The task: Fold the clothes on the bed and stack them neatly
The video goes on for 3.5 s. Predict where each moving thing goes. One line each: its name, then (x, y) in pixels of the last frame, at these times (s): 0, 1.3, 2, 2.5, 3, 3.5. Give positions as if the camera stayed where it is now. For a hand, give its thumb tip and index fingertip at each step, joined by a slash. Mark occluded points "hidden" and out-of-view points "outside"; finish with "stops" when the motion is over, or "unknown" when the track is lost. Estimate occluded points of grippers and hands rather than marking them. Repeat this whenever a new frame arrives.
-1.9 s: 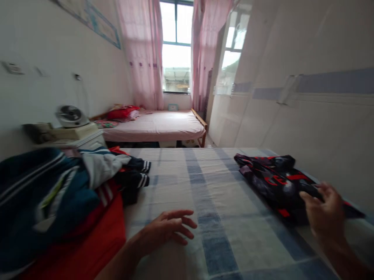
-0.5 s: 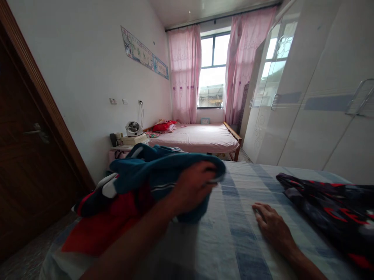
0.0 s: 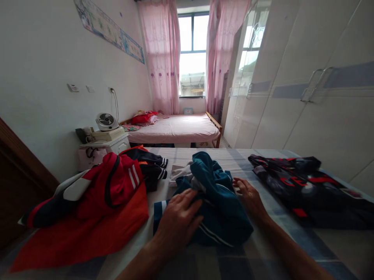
teal varsity jacket with grey sleeves: (206, 201) (217, 177) (220, 181) (216, 231) (212, 230) (210, 206)
left hand: (201, 217)/(203, 202) (162, 151)/(160, 149) (185, 183)/(182, 176) (143, 221)/(144, 209) (172, 188)/(173, 195) (156, 168)/(156, 163)
right hand: (239, 181)/(233, 178) (283, 158)/(287, 149) (271, 185)/(270, 179) (337, 232)/(321, 221) (273, 205)/(277, 203) (299, 154)/(300, 151)

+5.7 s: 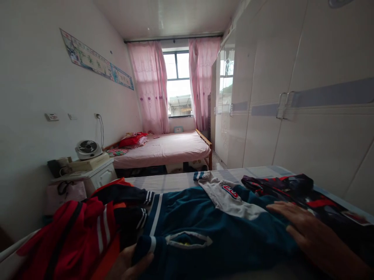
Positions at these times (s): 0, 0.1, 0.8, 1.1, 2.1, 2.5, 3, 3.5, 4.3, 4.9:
teal varsity jacket with grey sleeves: (210, 226) (209, 228) (210, 255) (210, 251) (204, 239) (208, 243) (213, 245) (209, 242) (223, 234) (225, 238)
right hand: (281, 223)/(264, 208) (267, 219)/(261, 205) outside outside/(294, 260) (291, 247)/(285, 225) (309, 259)/(298, 242) (265, 242)/(257, 240) (246, 202)/(247, 202) (250, 262)/(251, 267) (252, 262)/(246, 262)

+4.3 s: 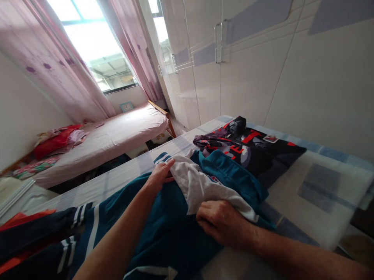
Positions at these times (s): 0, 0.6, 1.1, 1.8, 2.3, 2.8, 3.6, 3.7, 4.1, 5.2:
teal varsity jacket with grey sleeves: (178, 206) (176, 215) (164, 230) (164, 229) (150, 241) (162, 232) (170, 220) (170, 217) (169, 217) (172, 227)
left hand: (177, 161)/(177, 165) (124, 209)/(124, 201) outside/(163, 244) outside outside outside (107, 207)/(114, 191) (108, 205)/(117, 190) (103, 204)/(108, 199) (131, 238)/(128, 218)
right hand: (200, 223)/(202, 226) (201, 222)/(198, 223) (206, 234)/(194, 222) (218, 244)/(205, 232) (219, 203)/(215, 201) (235, 206)/(226, 206) (191, 153)/(184, 151) (184, 143)/(184, 145) unknown

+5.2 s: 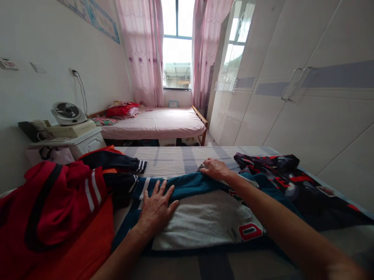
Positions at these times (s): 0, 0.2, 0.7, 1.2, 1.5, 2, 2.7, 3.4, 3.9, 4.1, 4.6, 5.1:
left hand: (176, 200)/(175, 185) (176, 201)/(175, 186) (176, 201)/(174, 187) (198, 176)/(200, 167) (206, 169)/(209, 168) (181, 199)/(182, 178) (184, 217)/(186, 195) (156, 195)/(166, 185) (152, 203)/(156, 193) (152, 207)/(153, 195) (206, 233)/(203, 207) (216, 216)/(207, 197)
right hand: (203, 169)/(204, 166) (210, 163)/(209, 163) (235, 181)/(232, 171) (250, 187)/(242, 175) (251, 198)/(238, 185) (248, 194)/(237, 185) (241, 174)/(244, 182) (242, 171)/(245, 178) (230, 198)/(224, 191) (252, 199)/(248, 185) (301, 232)/(301, 235) unknown

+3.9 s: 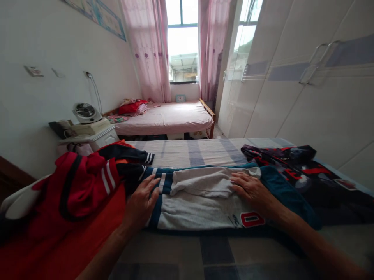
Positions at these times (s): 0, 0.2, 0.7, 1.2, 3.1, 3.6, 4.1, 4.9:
teal varsity jacket with grey sleeves: (210, 198) (212, 199) (211, 200) (213, 200) (189, 196) (300, 123) (303, 175) (262, 161)
left hand: (158, 190)/(162, 182) (157, 193)/(159, 183) (208, 218)/(205, 196) (218, 204)/(211, 187) (164, 206)/(168, 193) (221, 200)/(228, 201) (199, 200)/(201, 199) (188, 201)/(195, 192)
right hand: (233, 188)/(227, 181) (255, 188)/(252, 176) (309, 223)/(310, 227) unknown

